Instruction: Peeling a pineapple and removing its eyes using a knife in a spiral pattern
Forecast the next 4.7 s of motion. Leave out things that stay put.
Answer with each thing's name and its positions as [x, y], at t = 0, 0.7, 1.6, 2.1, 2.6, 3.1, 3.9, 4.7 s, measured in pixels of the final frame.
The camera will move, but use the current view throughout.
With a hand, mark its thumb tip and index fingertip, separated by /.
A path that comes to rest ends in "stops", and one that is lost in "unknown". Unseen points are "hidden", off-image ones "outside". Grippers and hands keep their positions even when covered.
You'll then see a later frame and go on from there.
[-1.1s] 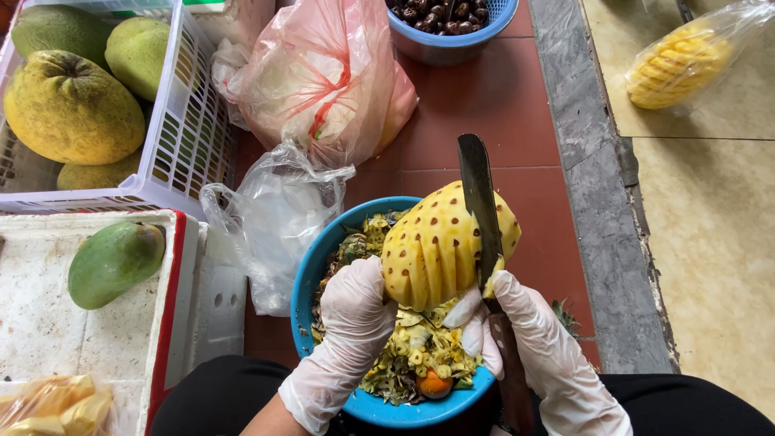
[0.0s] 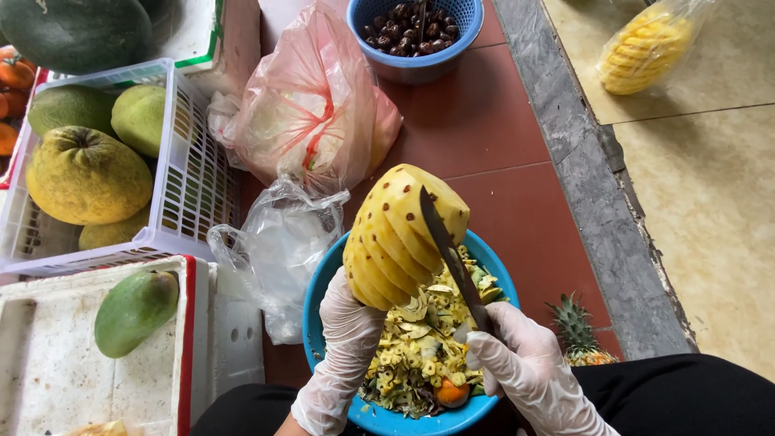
dark-bladed knife with wooden handle: [470, 297] [463, 306] [446, 283] [471, 311] [495, 300] [495, 273] [466, 286] [465, 293]
left hand: [393, 283]/[378, 258] [372, 276]/[367, 249] [375, 274]/[361, 250] [371, 274]/[372, 257] [376, 274]/[376, 253] [384, 271]/[379, 245] [383, 274]/[373, 244] [385, 278]/[378, 255]
right hand: [472, 337]/[466, 334] [466, 341]/[455, 332] [456, 330]/[439, 331] [471, 338]/[441, 337] [524, 317]/[459, 317] [523, 265]/[455, 336] [468, 323]/[473, 301] [471, 332]/[476, 316]

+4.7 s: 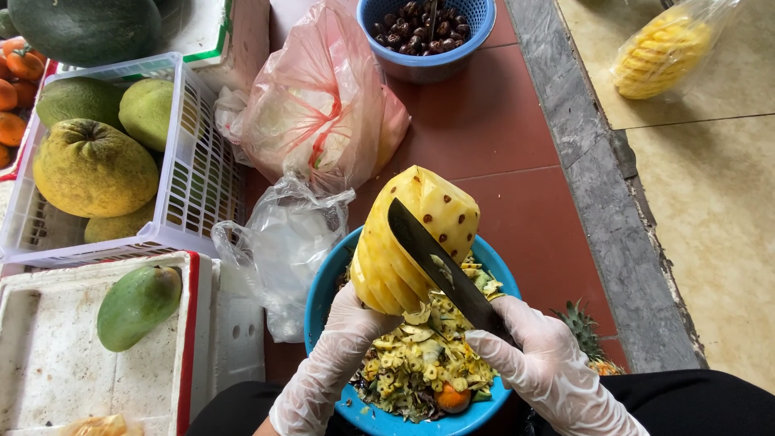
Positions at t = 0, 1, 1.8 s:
dark-bladed knife with wooden handle: [470, 299] [461, 286] [485, 294]
left hand: [389, 282]/[382, 259] [395, 296]/[386, 266] [392, 331]/[394, 295]
right hand: [475, 340]/[481, 323] [465, 327]/[455, 327] [507, 310]/[463, 363]

